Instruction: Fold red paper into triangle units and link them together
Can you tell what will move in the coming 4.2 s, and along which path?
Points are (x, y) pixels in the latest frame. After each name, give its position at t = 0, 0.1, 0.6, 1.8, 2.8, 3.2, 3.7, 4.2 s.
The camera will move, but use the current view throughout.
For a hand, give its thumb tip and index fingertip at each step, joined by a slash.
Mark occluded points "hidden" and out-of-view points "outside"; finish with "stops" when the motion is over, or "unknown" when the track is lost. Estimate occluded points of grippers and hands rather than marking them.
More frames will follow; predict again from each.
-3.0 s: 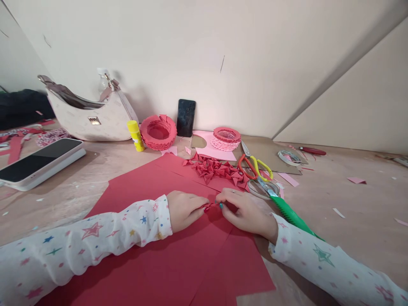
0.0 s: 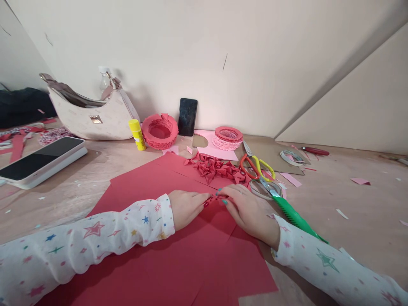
left hand: (202, 203)/(210, 197) (202, 202)/(210, 196) (201, 202)/(208, 196) (201, 196)/(208, 193) (202, 196)/(207, 198) (202, 197)/(208, 196) (201, 197)/(211, 194) (200, 196)/(211, 189)
right hand: (226, 200)/(218, 195) (227, 199)/(219, 192) (229, 197)/(220, 196) (225, 192)/(214, 186) (221, 200)/(215, 199) (220, 204)/(215, 208) (219, 203)/(211, 196) (220, 200)/(219, 200)

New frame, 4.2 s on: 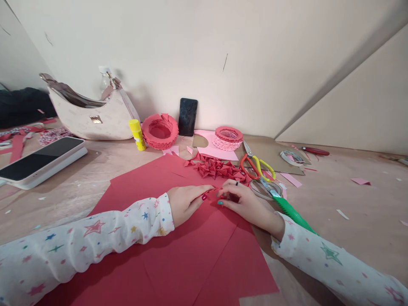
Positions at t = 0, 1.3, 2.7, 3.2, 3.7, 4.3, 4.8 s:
folded red paper piece: (212, 194) (210, 193) (213, 201) stops
left hand: (201, 196)/(212, 189) (198, 196)/(208, 191) (204, 200)/(208, 198) stops
right hand: (220, 200)/(219, 200) (224, 198)/(216, 198) (227, 202)/(220, 204) (227, 203)/(218, 202) (226, 203)/(218, 203) (226, 204)/(218, 203) (226, 207)/(216, 204)

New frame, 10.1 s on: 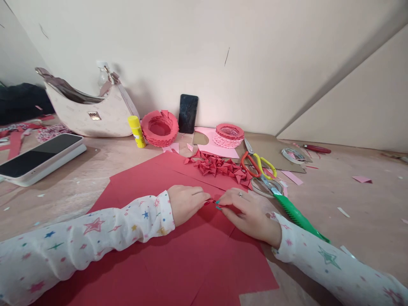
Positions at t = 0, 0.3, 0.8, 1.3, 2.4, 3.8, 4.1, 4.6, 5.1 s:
left hand: (205, 201)/(209, 200) (206, 201)/(210, 198) (204, 197)/(208, 197) (204, 200)/(208, 198) (207, 202)/(209, 201) (208, 205)/(208, 206) (207, 211)/(213, 206) (209, 215)/(211, 203) (206, 198)/(210, 197)
right hand: (225, 205)/(220, 207) (224, 202)/(217, 201) (227, 200)/(221, 201) (224, 202)/(219, 203) (224, 188)/(214, 183) (218, 210)/(212, 209) (221, 208)/(216, 207) (221, 207)/(216, 206) (225, 202)/(219, 200)

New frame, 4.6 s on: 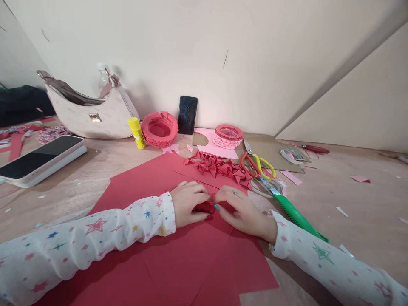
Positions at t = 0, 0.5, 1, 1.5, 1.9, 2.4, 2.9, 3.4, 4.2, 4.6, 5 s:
left hand: (209, 214)/(211, 203) (206, 198)/(210, 197) stops

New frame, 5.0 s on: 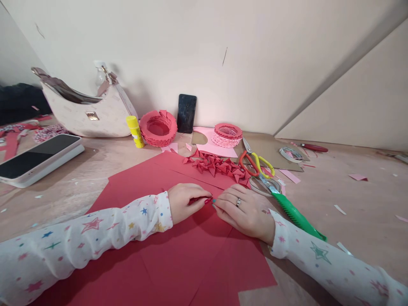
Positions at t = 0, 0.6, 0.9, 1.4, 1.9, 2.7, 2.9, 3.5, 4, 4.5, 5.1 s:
folded red paper piece: (211, 201) (212, 200) (212, 200) (211, 200) (213, 202) (208, 211) stops
red paper triangle unit: hidden hidden hidden hidden hidden (206, 190) (206, 191) (207, 196) (209, 199) (207, 199) (205, 199)
left hand: (205, 199)/(213, 199) (207, 199)/(214, 198) (206, 200)/(214, 199) (205, 200)/(214, 199) (206, 202)/(214, 202) (203, 193)/(204, 190) (203, 196)/(206, 191) (202, 197)/(204, 199) (207, 201)/(208, 200) (202, 196)/(205, 198) (202, 199)/(204, 205)
right hand: (219, 207)/(215, 207) (219, 206)/(218, 209) (219, 207)/(215, 207) (219, 202)/(218, 205) (221, 188)/(215, 181) (220, 197)/(206, 191) (220, 203)/(205, 195) (215, 199)/(210, 199) (216, 201)/(214, 204) (214, 204)/(209, 204) (214, 201)/(208, 201)

